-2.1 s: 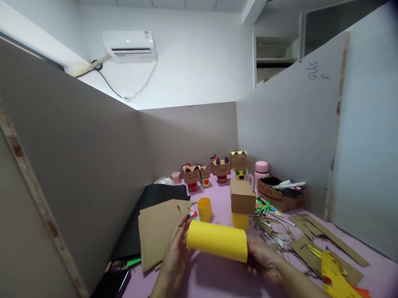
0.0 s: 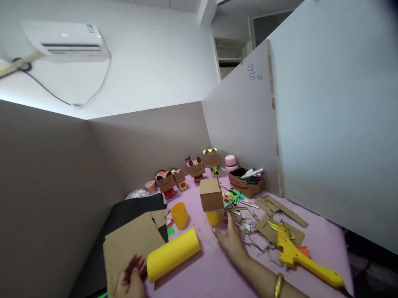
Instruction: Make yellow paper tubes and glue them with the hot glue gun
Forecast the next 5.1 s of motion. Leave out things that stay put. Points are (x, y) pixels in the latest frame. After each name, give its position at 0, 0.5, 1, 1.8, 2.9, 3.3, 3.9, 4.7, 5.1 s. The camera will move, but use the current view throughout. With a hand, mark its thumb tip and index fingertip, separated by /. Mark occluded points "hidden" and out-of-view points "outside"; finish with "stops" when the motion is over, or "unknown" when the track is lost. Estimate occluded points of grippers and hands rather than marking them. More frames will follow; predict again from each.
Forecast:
long yellow paper tube: (173, 254) (175, 258) (177, 257) (166, 232) (175, 199) (180, 199) (182, 199) (187, 203) (188, 202)
left hand: (139, 264)/(137, 256) (144, 266)/(136, 262) (147, 265)/(142, 261) (145, 235)/(137, 232) (159, 196)/(155, 194) (163, 196)/(160, 193) (165, 196)/(163, 193) (170, 196)/(169, 195) (169, 196)/(170, 194)

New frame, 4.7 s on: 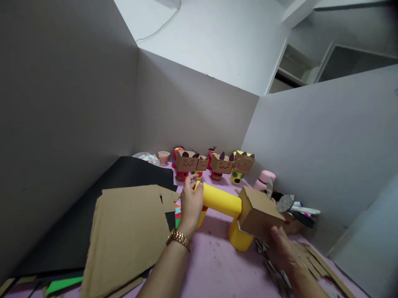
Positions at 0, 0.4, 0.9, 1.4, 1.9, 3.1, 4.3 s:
long yellow paper tube: (219, 200) (220, 198) (220, 199) (217, 200) (217, 200) (203, 182) (210, 190)
left hand: (202, 181)/(200, 178) (200, 179)/(199, 177) (200, 181)/(198, 180) (184, 173)/(185, 176) (189, 177)/(188, 177) (182, 177)/(185, 180) (190, 179)/(193, 181)
right hand: (272, 224)/(267, 204) (271, 223)/(268, 203) (270, 223)/(266, 205) (272, 222)/(268, 204) (272, 221)/(270, 203) (267, 221)/(269, 203) (264, 222)/(265, 205)

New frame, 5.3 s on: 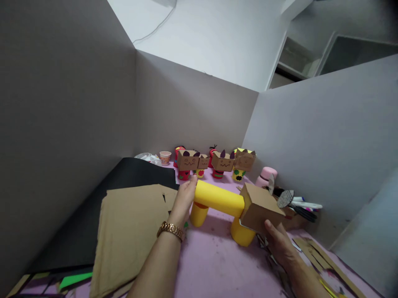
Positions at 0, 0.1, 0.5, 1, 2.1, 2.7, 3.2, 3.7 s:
left hand: (199, 174)/(205, 183) (199, 173)/(205, 183) (203, 179)/(204, 181) (202, 178)/(203, 180) (202, 180)/(202, 181) (197, 178)/(197, 179) (191, 175)/(191, 176) unknown
right hand: (265, 217)/(264, 201) (265, 217)/(265, 201) (263, 218)/(263, 201) (263, 218)/(265, 200) (263, 217)/(265, 200) (265, 218)/(266, 201) (285, 215)/(284, 198) (339, 232)/(331, 219)

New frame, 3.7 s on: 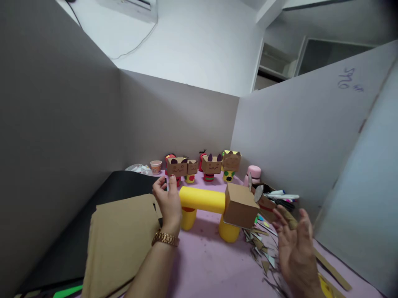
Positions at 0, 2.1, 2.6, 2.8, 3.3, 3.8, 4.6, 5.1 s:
long yellow paper tube: (202, 199) (202, 199) (201, 201) (190, 205) outside (173, 273) (209, 173) (196, 171)

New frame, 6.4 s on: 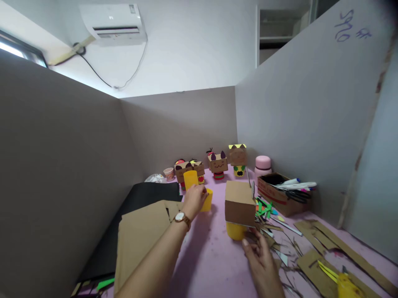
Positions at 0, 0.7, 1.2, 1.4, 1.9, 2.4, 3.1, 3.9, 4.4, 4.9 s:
short yellow paper tube: (206, 200) (200, 225) (200, 232) stops
brown cardboard sheets: (144, 237) (144, 237) (144, 237) (144, 237) (138, 245) (142, 239) (148, 225) (145, 231) (144, 229) (143, 228)
black paper sheets: (129, 209) (129, 209) (129, 209) (129, 209) (129, 209) (129, 209) (129, 209) (122, 227) (124, 222) (122, 220)
yellow paper sheet: hidden hidden hidden hidden hidden hidden hidden (85, 279) (117, 258) (118, 263)
left hand: (209, 195)/(207, 190) (202, 225)/(200, 222) (178, 273)/(180, 254) unknown
right hand: (246, 237)/(249, 228) (245, 239)/(249, 229) (247, 246)/(254, 232) (246, 256)/(252, 234) (186, 295)/(183, 260) (137, 279)/(145, 247) (152, 253)/(153, 242) (151, 258)/(150, 246) (152, 255)/(150, 243) (151, 256)/(147, 245)

